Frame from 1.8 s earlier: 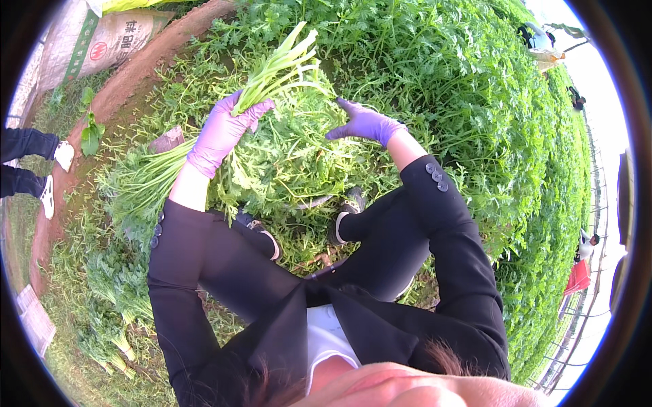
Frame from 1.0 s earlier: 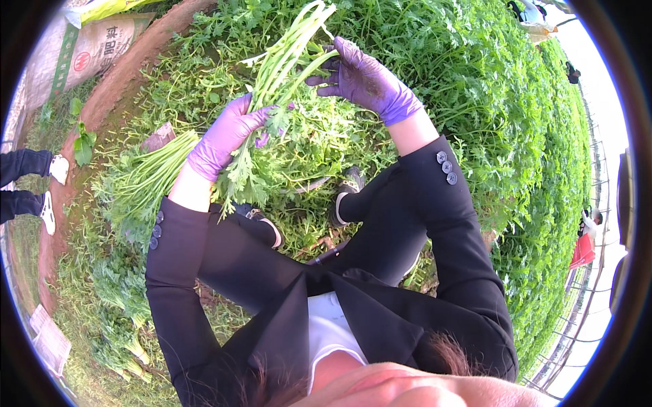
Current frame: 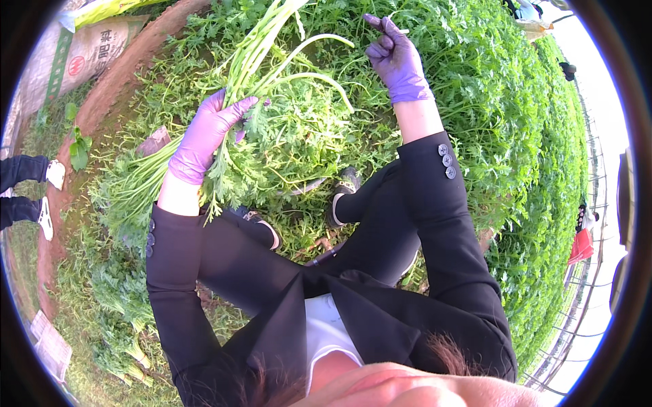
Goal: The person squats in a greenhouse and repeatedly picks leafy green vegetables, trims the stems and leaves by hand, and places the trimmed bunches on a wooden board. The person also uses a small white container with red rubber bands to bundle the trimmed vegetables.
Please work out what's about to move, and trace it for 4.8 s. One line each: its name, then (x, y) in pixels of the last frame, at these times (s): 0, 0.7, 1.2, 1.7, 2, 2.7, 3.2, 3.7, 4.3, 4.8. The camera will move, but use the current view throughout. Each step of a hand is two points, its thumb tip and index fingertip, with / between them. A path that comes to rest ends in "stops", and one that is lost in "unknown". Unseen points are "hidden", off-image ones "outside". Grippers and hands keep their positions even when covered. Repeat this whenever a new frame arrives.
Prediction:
bunch of leafy green stems: (239, 92) (250, 105) (251, 102) (247, 105) (274, 102) (220, 94) (178, 94) (224, 88) (282, 100) (254, 101)
small metal hand rake: hidden hidden hidden (392, 241) (403, 190) (295, 111) (331, 109) (386, 147) hidden hidden
left hand: (253, 99)/(254, 97) (272, 110)/(274, 104) (256, 115)/(250, 98) (228, 114)/(251, 85) (254, 92)/(289, 71) (208, 88)/(265, 64) (193, 80)/(217, 59) (243, 97)/(241, 90) (295, 102)/(297, 96) (264, 108)/(266, 99)
right hand: (375, 24)/(362, 22) (345, 62)/(349, 44) (398, 104)/(403, 86) (384, 256)/(392, 253) (400, 205)/(404, 195) (310, 114)/(313, 119) (328, 107)/(332, 115) (390, 160)/(392, 160) (399, 137)/(400, 117) (315, 48)/(326, 41)

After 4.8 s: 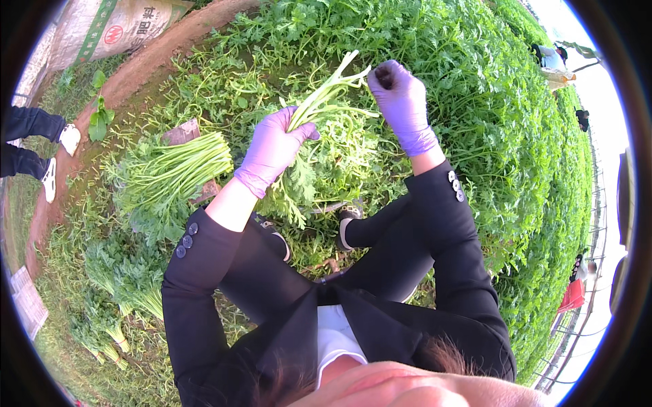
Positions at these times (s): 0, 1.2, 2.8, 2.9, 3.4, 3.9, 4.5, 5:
bunch of leafy green stems: (303, 117) (303, 129) (321, 93) (314, 97) (261, 78) (266, 75) (258, 47) (278, 69)
left hand: (312, 127)/(314, 118) (307, 145)/(313, 136) (326, 111)/(316, 110) (331, 109)/(327, 113) (276, 52)/(286, 43) (269, 53)/(283, 42) (343, 52)/(341, 45) (302, 44)/(316, 33)
right hand: (369, 79)/(379, 75) (396, 97)/(380, 93) (327, 125)/(311, 124) (325, 128)/(311, 126) (362, 104)/(337, 100) (344, 109)/(346, 108) (363, 75)/(344, 75) (364, 86)/(346, 84)

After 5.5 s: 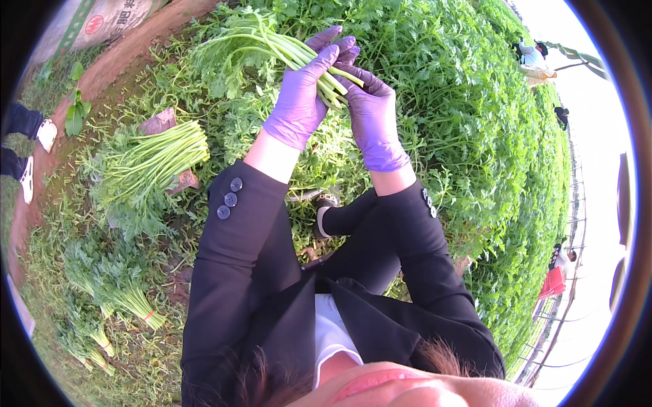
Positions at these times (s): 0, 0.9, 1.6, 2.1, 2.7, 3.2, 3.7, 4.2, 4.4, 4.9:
bunch of leafy green stems: (280, 51) (243, 46) (224, 65) (150, 153) hidden hidden hidden hidden hidden hidden
left hand: (326, 44)/(331, 28) (336, 51)/(347, 53) (207, 48)/(216, 39) (98, 177)/(86, 174) (168, 134)/(170, 127) (174, 86)/(177, 81) (230, 92)/(230, 88) (218, 97)/(218, 96) stops
right hand: (342, 75)/(340, 65) (346, 64)/(333, 59) (325, 74)/(323, 52) (192, 136)/(192, 126) (297, 111)/(298, 102) (392, 216)/(393, 214) (427, 197)/(424, 202) (409, 211)/(412, 215) (426, 209)/(427, 217) (423, 202)/(427, 206)

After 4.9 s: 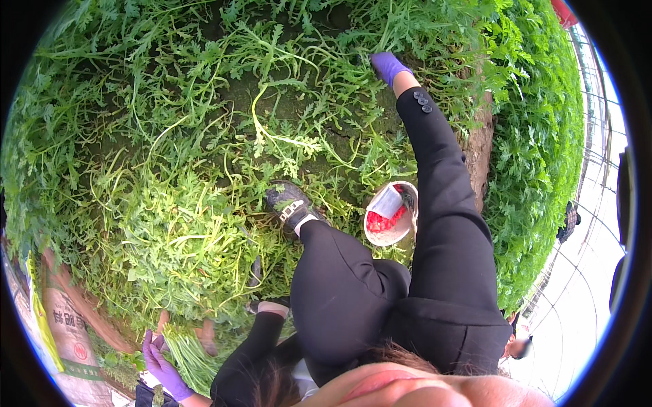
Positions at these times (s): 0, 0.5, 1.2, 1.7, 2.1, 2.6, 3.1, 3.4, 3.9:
bunch of leafy green stems: (402, 39) (423, 36) (411, 20) outside outside outside outside (259, 36) (168, 399)
left hand: (150, 345)/(147, 333) (154, 349)/(151, 338) (151, 344)/(148, 333) (151, 341)/(148, 329) (148, 339)/(145, 326) (150, 342)/(146, 330) (151, 348)/(143, 335) (145, 350)/(108, 372) (164, 391)/outside
right hand: (369, 59)/(378, 54) (383, 49)/(385, 53) (382, 32)/(385, 35) (353, 14)/(368, 16) (346, 8)/(349, 0) outside/(296, 2) (300, 16)/(303, 22) (248, 103)/(245, 116) (249, 392)/(230, 373)

